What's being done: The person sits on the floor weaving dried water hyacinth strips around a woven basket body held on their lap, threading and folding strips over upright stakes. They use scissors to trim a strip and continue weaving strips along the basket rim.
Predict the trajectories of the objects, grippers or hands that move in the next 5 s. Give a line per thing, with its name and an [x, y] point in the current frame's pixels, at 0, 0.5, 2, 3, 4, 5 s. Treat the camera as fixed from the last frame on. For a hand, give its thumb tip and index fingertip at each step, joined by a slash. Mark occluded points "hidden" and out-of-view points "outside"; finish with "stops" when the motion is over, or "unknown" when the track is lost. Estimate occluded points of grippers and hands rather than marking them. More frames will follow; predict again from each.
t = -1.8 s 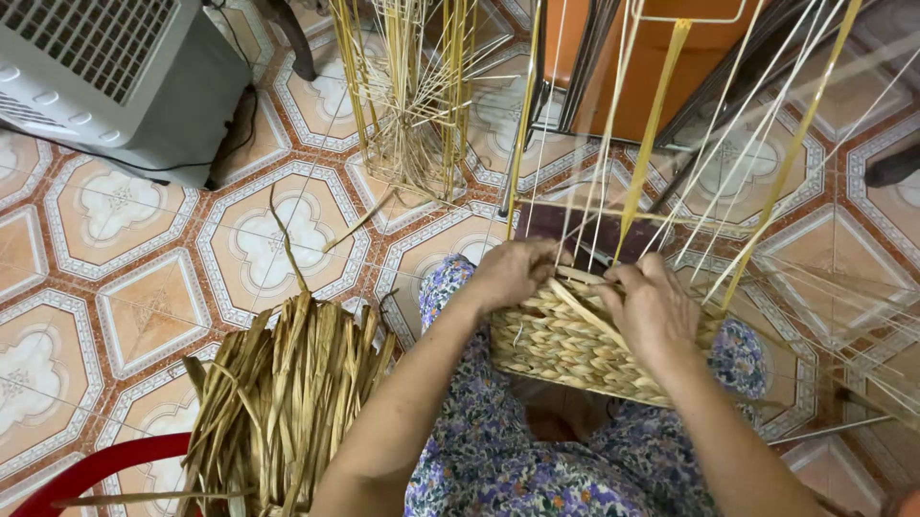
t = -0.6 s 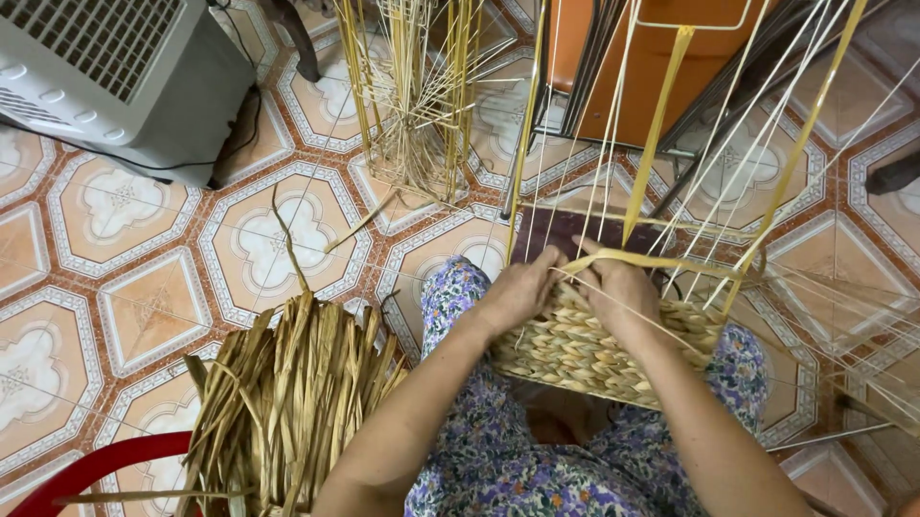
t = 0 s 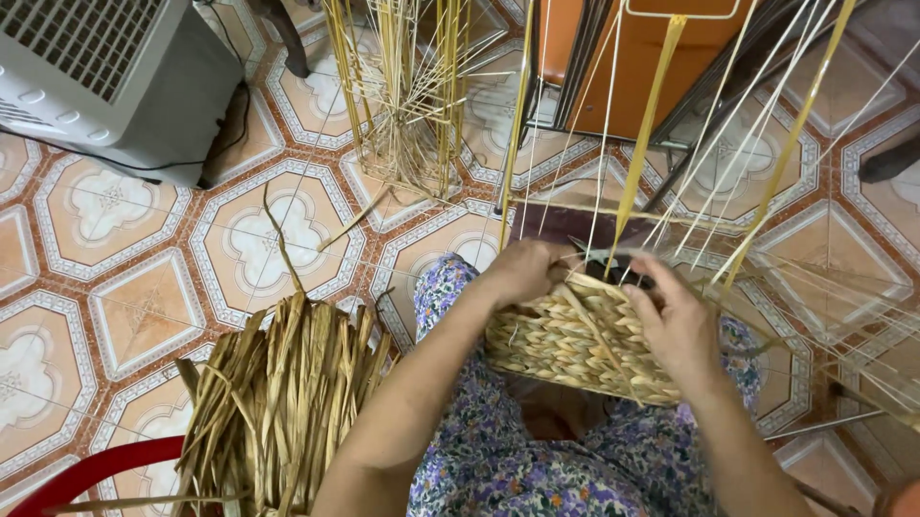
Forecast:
woven hyacinth panel on a yellow wire frame: [589, 327] [589, 326] [591, 323] [600, 326] [597, 328] [607, 321]
long dried hyacinth strip: [632, 292] [613, 287] [609, 296] [693, 230] [649, 255] [735, 314]
short dried hyacinth strip: [586, 319] [592, 320] [597, 279] hidden [623, 321] [649, 293]
left hand: [570, 273]/[576, 267] [547, 255]/[537, 258] [576, 261]/[585, 261] [591, 293]/[578, 292] [599, 278]/[594, 278] [593, 306]/[627, 272]
right hand: [634, 288]/[633, 258] [638, 314]/[647, 294] [621, 298]/[641, 301] [589, 280]/[591, 264] [643, 279]/[638, 275] [679, 341]/[688, 320]

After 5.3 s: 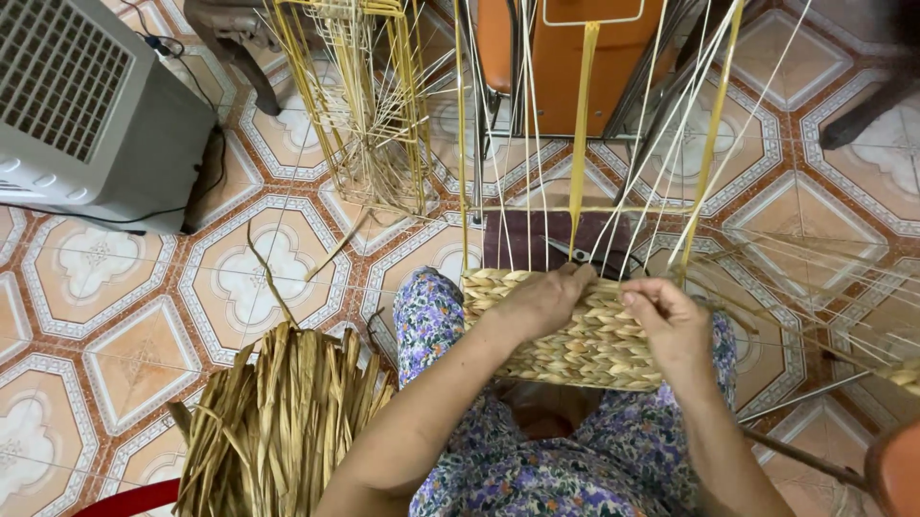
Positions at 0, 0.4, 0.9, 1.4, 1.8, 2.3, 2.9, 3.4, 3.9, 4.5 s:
woven hyacinth panel on a yellow wire frame: [578, 323] [577, 323] [577, 319] [570, 324] [570, 329] [584, 321] [583, 320] [556, 322] [579, 323] [571, 318]
long dried hyacinth strip: [647, 292] [598, 301] [609, 297] [602, 298] [602, 309] [607, 312] [587, 311] [587, 311] [636, 314] [713, 320]
short dried hyacinth strip: [611, 289] [594, 252] hidden hidden hidden hidden hidden hidden hidden hidden
flat tan hyacinth strip: hidden hidden hidden hidden hidden hidden [269, 336] [591, 340] [672, 354] [608, 305]
left hand: [566, 303]/[585, 282] [574, 279]/[580, 284] [594, 269]/[601, 276] [438, 276]/[437, 256] [472, 280]/[485, 275] [375, 346]/[372, 335] [274, 379]/[287, 377] [547, 363]/[555, 369] [586, 284]/[582, 275] [581, 295]/[579, 292]
right hand: [629, 297]/[626, 288] [593, 279]/[593, 270] [626, 287]/[638, 286] [629, 295]/[644, 299] [635, 298]/[649, 306] [667, 312]/[673, 314] [671, 307]/[671, 302] [641, 336]/[627, 328] unknown

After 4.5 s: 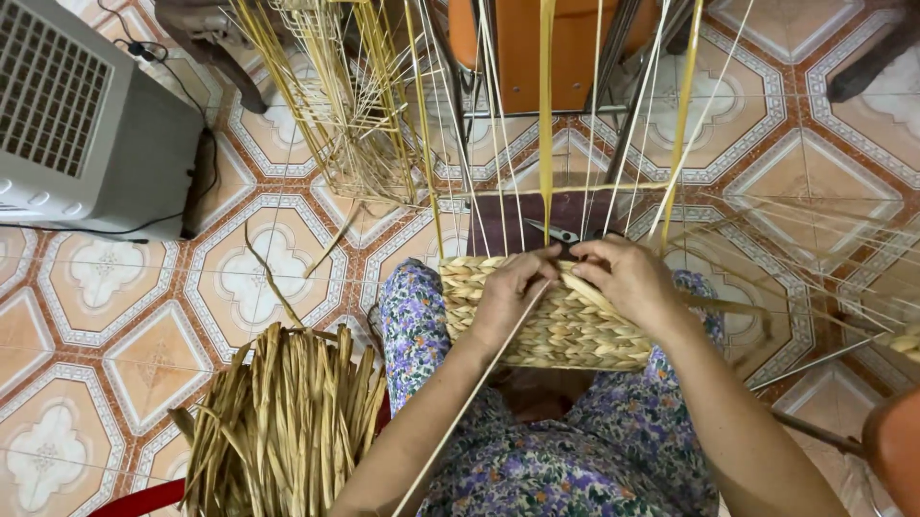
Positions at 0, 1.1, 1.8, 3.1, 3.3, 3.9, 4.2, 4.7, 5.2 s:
long dried hyacinth strip: [690, 300] [716, 310] [613, 260] [607, 284] [619, 290] [632, 310] [635, 309] [615, 287] [620, 285]
flat tan hyacinth strip: [586, 290] [642, 209] [620, 301] [639, 239] [658, 235] [707, 246] [633, 269] stops
left hand: [558, 282]/[556, 279] [569, 261]/[563, 258] [586, 264]/[590, 255] [592, 270]/[589, 265] [591, 266]/[591, 262] [596, 254]/[591, 252] [599, 260]/[600, 258] [600, 246]/[602, 246] [597, 267]/[612, 248]
right hand: [577, 270]/[578, 262] [595, 256]/[592, 251] [637, 270]/[634, 253] [615, 256]/[608, 252] [653, 239]/[647, 233] [716, 267]/[701, 266] [653, 276]/[643, 264] [626, 273]/[635, 274] [638, 303]/[637, 293]

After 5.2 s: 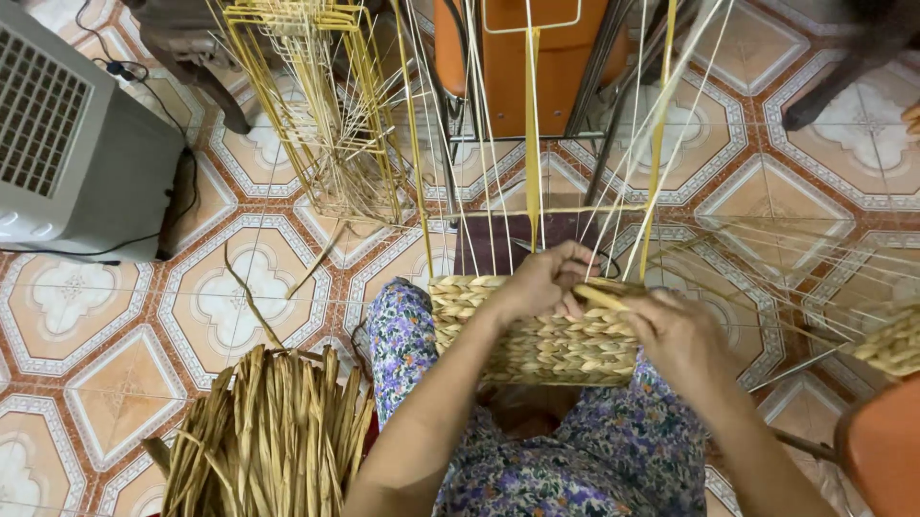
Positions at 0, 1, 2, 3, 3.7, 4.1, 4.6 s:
long dried hyacinth strip: [604, 297] [628, 274] [703, 279] [690, 260] [700, 290] [652, 288] [661, 294]
flat tan hyacinth strip: [615, 286] [634, 312] [637, 290] [649, 349] [681, 345] [668, 330] [657, 295]
left hand: [582, 281]/[595, 262] [600, 280]/[601, 279] [622, 280]/[609, 278] [613, 272]/[612, 273] [624, 286]/[629, 278] [617, 265]/[623, 263] [628, 295]/[632, 248]
right hand: [621, 315]/[621, 305] [654, 280]/[650, 260] [646, 288]/[651, 276] [689, 275]/[675, 271] [765, 262]/[766, 234] [654, 293]/[652, 293] [675, 317]/[680, 312]

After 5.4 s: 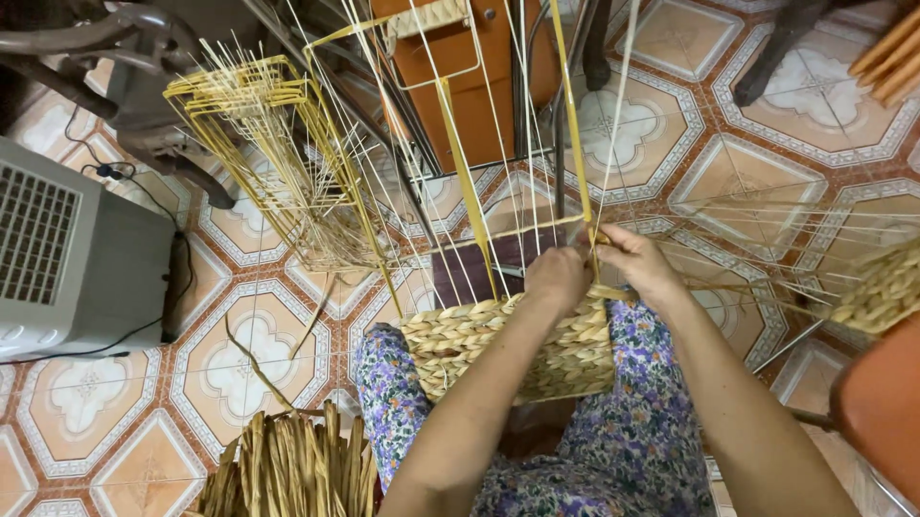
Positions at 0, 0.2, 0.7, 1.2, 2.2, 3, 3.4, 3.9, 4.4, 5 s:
long dried hyacinth strip: [618, 294] [616, 287] [622, 286] [606, 283] [595, 277] [538, 352] [539, 391] [554, 343] [546, 296] [481, 231]
flat tan hyacinth strip: [598, 241] [612, 254] [683, 248] [558, 260] [574, 261] [529, 266] [572, 243] [496, 275] hidden hidden
left hand: [591, 269]/[582, 270] [589, 266]/[587, 266] [600, 277]/[598, 258] [596, 253]/[599, 262] [578, 252]/[579, 252] [521, 397]/[526, 398] [571, 296]/[573, 282] [559, 284]/[567, 266] [546, 309]/[551, 263] [559, 272]/[558, 273]
right hand: [601, 248]/[595, 225] [611, 236]/[604, 236] [681, 241]/[658, 244] [618, 292]/[619, 281] [603, 289]/[593, 258] [585, 271]/[578, 249] [595, 263]/[593, 255] [587, 270]/[577, 260] [600, 251]/[597, 242] [571, 262]/[575, 256]

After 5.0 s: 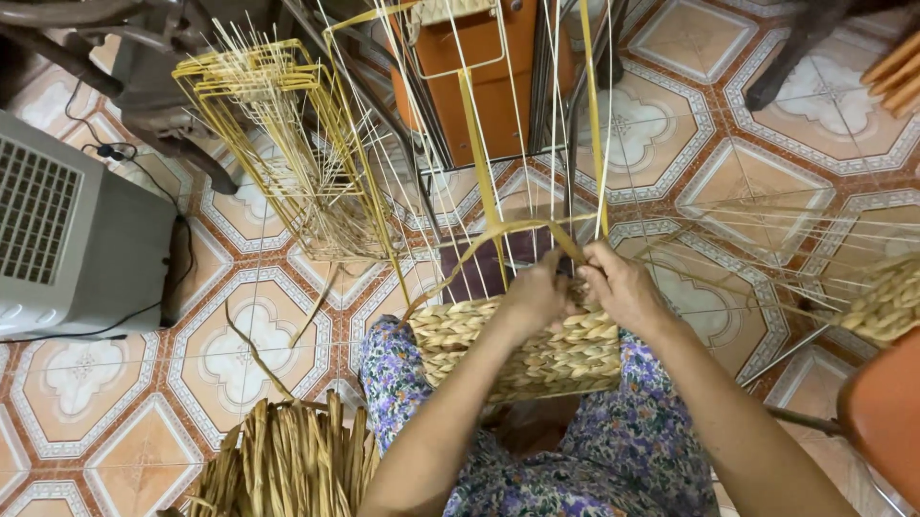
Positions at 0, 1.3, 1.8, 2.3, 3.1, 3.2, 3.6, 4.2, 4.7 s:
woven hyacinth panel on a yellow wire frame: [515, 339] [518, 336] [517, 336] [516, 347] [534, 334] [547, 324] [553, 334] [559, 329] [546, 338]
long dried hyacinth strip: [496, 233] [427, 335] [404, 330] [420, 360] [500, 344] stops
flat tan hyacinth strip: hidden [554, 287] [548, 281] [571, 252] hidden hidden hidden hidden hidden
left hand: [573, 276]/[571, 277] [525, 299]/[516, 297] [539, 292]/[533, 284] [556, 281]/[557, 271] [485, 344]/[466, 308] [428, 375]/[417, 352] [342, 455]/[324, 458] [248, 486]/[252, 474] outside
right hand: [584, 267]/[588, 261] [581, 261]/[582, 257] [567, 281]/[562, 269] [577, 276]/[573, 267] [609, 274]/[612, 253] [625, 286]/[621, 269] [630, 309]/[622, 290] [640, 304]/[631, 290] [619, 306]/[616, 289]

